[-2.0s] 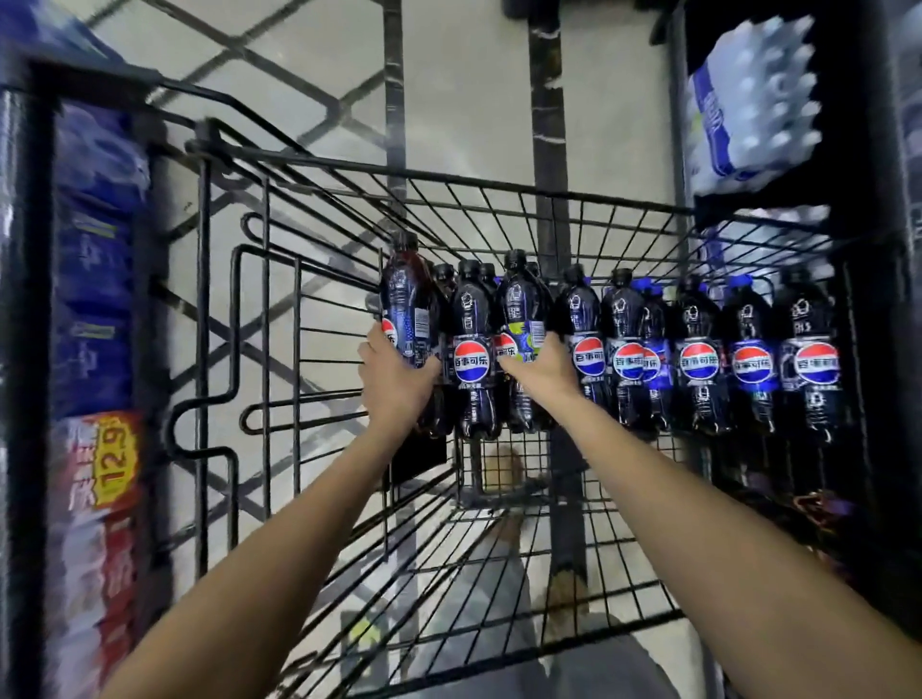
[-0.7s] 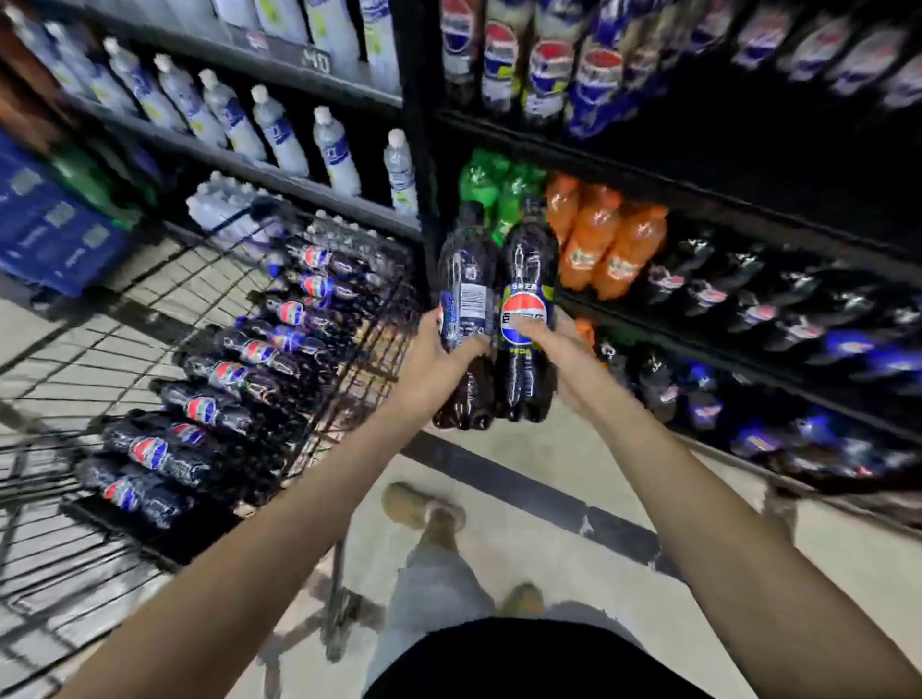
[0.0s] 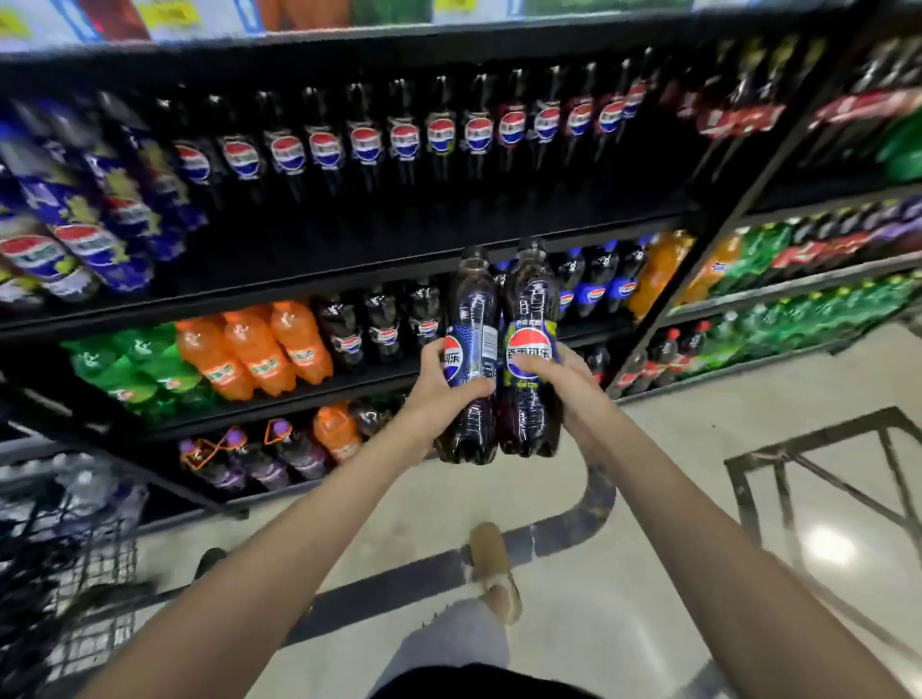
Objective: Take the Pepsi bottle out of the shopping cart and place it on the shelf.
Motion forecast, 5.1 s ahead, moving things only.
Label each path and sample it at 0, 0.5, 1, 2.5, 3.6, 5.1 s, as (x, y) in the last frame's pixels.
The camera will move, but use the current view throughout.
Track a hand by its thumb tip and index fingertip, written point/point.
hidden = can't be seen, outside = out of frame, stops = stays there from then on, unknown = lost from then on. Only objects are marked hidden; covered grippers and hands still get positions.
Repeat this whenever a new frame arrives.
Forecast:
Pepsi bottle with dark blue label: (471, 356) (602, 214) (647, 149) (591, 135) (591, 134) (200, 172)
Pepsi bottle with lime label: (530, 349) (651, 213) (690, 141) (638, 119) (644, 106) hidden
left hand: (491, 387)/(457, 345) (604, 242)/(583, 226) (647, 185)/(613, 159) (592, 173)/(556, 149) (591, 176)/(559, 146) (239, 225)/(192, 206)
right hand: (507, 363)/(510, 349) (622, 226)/(622, 230) (662, 165)/(668, 157) (622, 145)/(638, 132) (598, 167)/(594, 157) (224, 211)/(225, 197)

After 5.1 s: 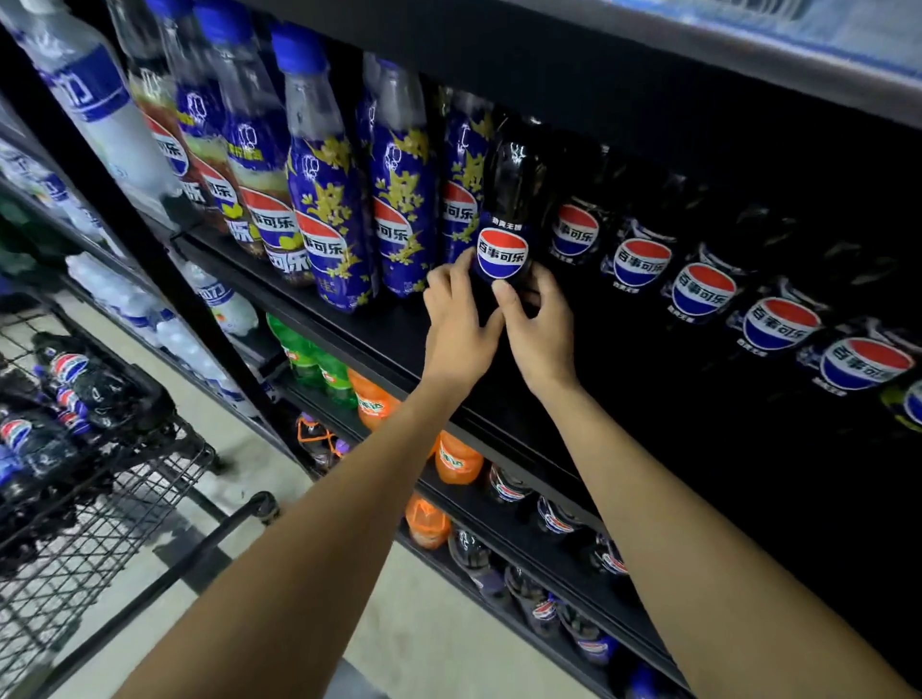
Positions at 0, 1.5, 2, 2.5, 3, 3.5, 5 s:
left hand: (500, 305)/(468, 250) (485, 303)/(457, 256) (437, 383)/(420, 325) outside/(2, 666) outside outside outside
right hand: (497, 283)/(514, 260) (496, 284)/(519, 261) (484, 353)/(503, 322) (195, 597)/(219, 526) outside outside outside

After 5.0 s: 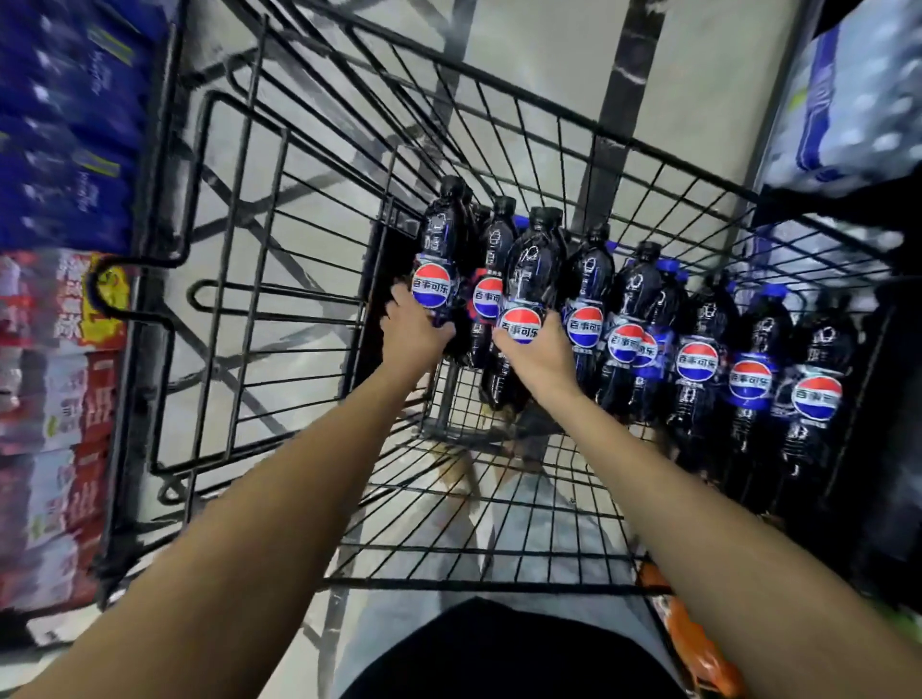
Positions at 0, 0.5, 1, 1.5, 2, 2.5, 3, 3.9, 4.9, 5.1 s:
black-capped Pepsi bottle: (436, 274) (449, 330) (616, 618) outside outside outside outside outside outside outside
black-capped Pepsi bottle: (524, 310) (552, 371) outside outside outside outside outside outside outside outside
left hand: (451, 326)/(403, 292) (462, 387)/(453, 366) (579, 680)/(577, 577) outside outside outside outside outside outside outside
right hand: (493, 327)/(532, 318) (514, 385)/(556, 369) outside outside outside outside outside outside outside outside

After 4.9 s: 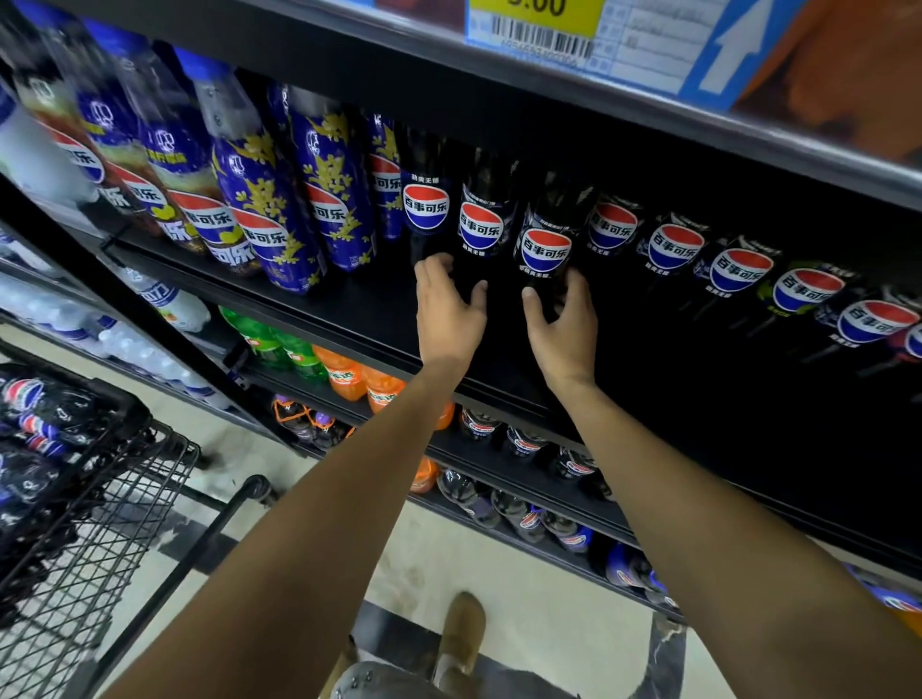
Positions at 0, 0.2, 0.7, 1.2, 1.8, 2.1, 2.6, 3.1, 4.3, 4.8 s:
black-capped Pepsi bottle: hidden hidden hidden hidden outside outside outside (0, 467) outside outside
left hand: (482, 282)/(452, 262) (481, 281)/(452, 261) (319, 352)/(297, 321) outside outside outside outside outside outside outside
right hand: (525, 288)/(566, 265) (526, 290)/(566, 267) (407, 352)/(431, 342) outside outside outside outside/(33, 452) (1, 494)/(48, 456) outside/(10, 466) outside

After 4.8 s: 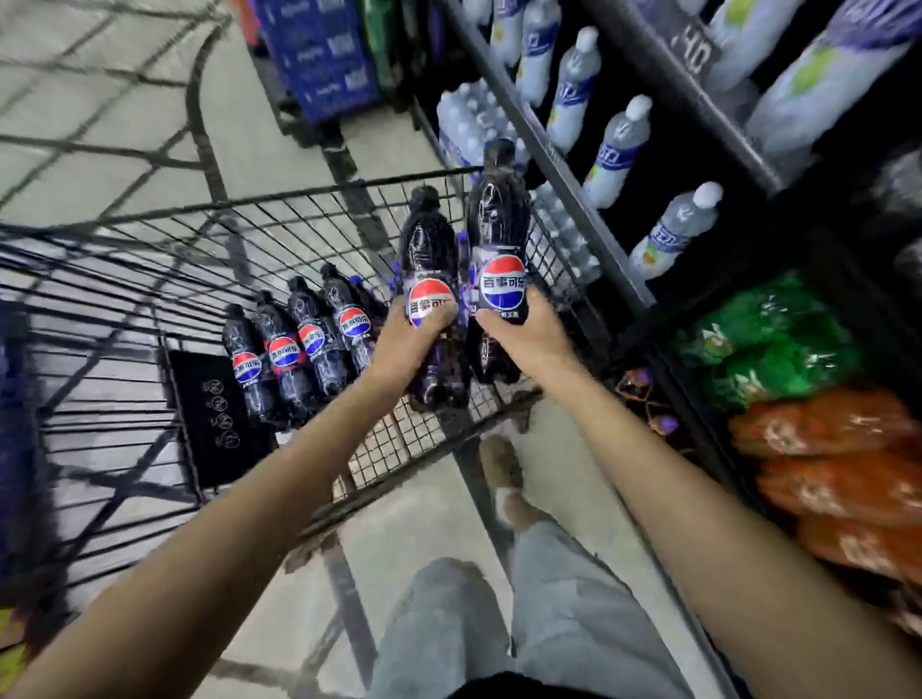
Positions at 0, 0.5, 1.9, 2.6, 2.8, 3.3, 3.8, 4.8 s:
black-capped Pepsi bottle: (431, 298) (772, 540) outside outside outside outside outside outside
black-capped Pepsi bottle: (498, 265) outside outside outside outside outside outside outside
left hand: (456, 303)/(437, 299) (825, 616)/(728, 484) outside outside outside outside outside outside
right hand: (477, 313)/(492, 294) (816, 565)/(850, 549) outside outside outside outside outside outside

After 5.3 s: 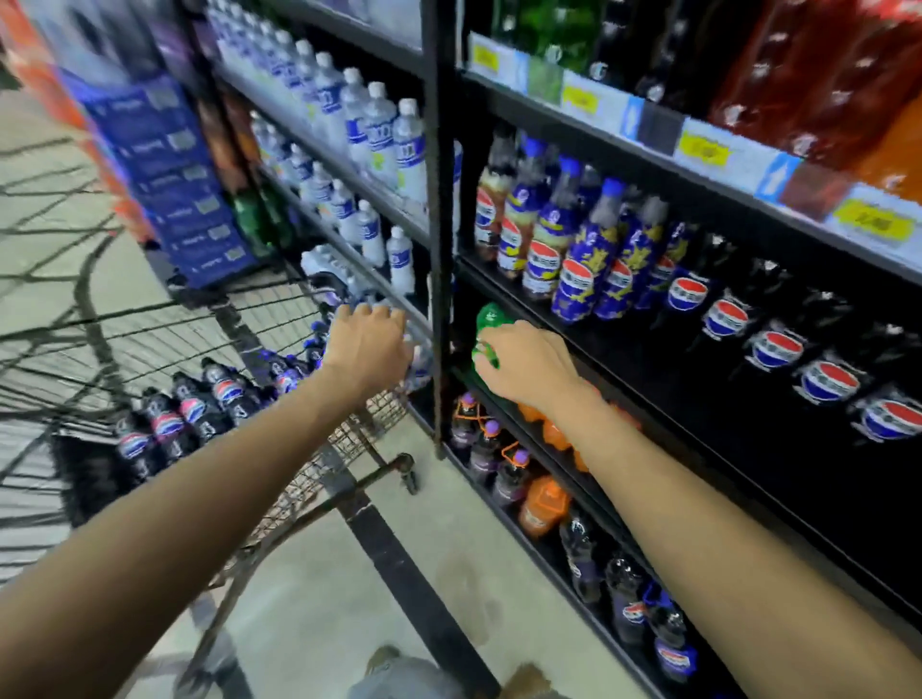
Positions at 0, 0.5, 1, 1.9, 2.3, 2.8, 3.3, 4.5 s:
black-capped Pepsi bottle: hidden hidden (198, 415) (198, 415) (203, 415) (199, 411) (208, 356) (614, 475)
black-capped Pepsi bottle: hidden hidden (167, 373) (226, 393) (243, 386) (272, 369) (258, 339) (695, 520)
left hand: (407, 334)/(392, 318) (106, 368)/(90, 365) (127, 420)/(121, 408) (203, 415)/(174, 419) (222, 415)/(191, 427) (223, 414)/(211, 416) (224, 371)/(207, 366) (632, 546)/(625, 508)
right hand: (474, 346)/(479, 333) (204, 358)/(225, 356) (186, 380)/(200, 380) (216, 410)/(250, 398) (237, 405)/(260, 399) (264, 390)/(283, 387) (245, 367)/(262, 363) (654, 555)/(671, 536)

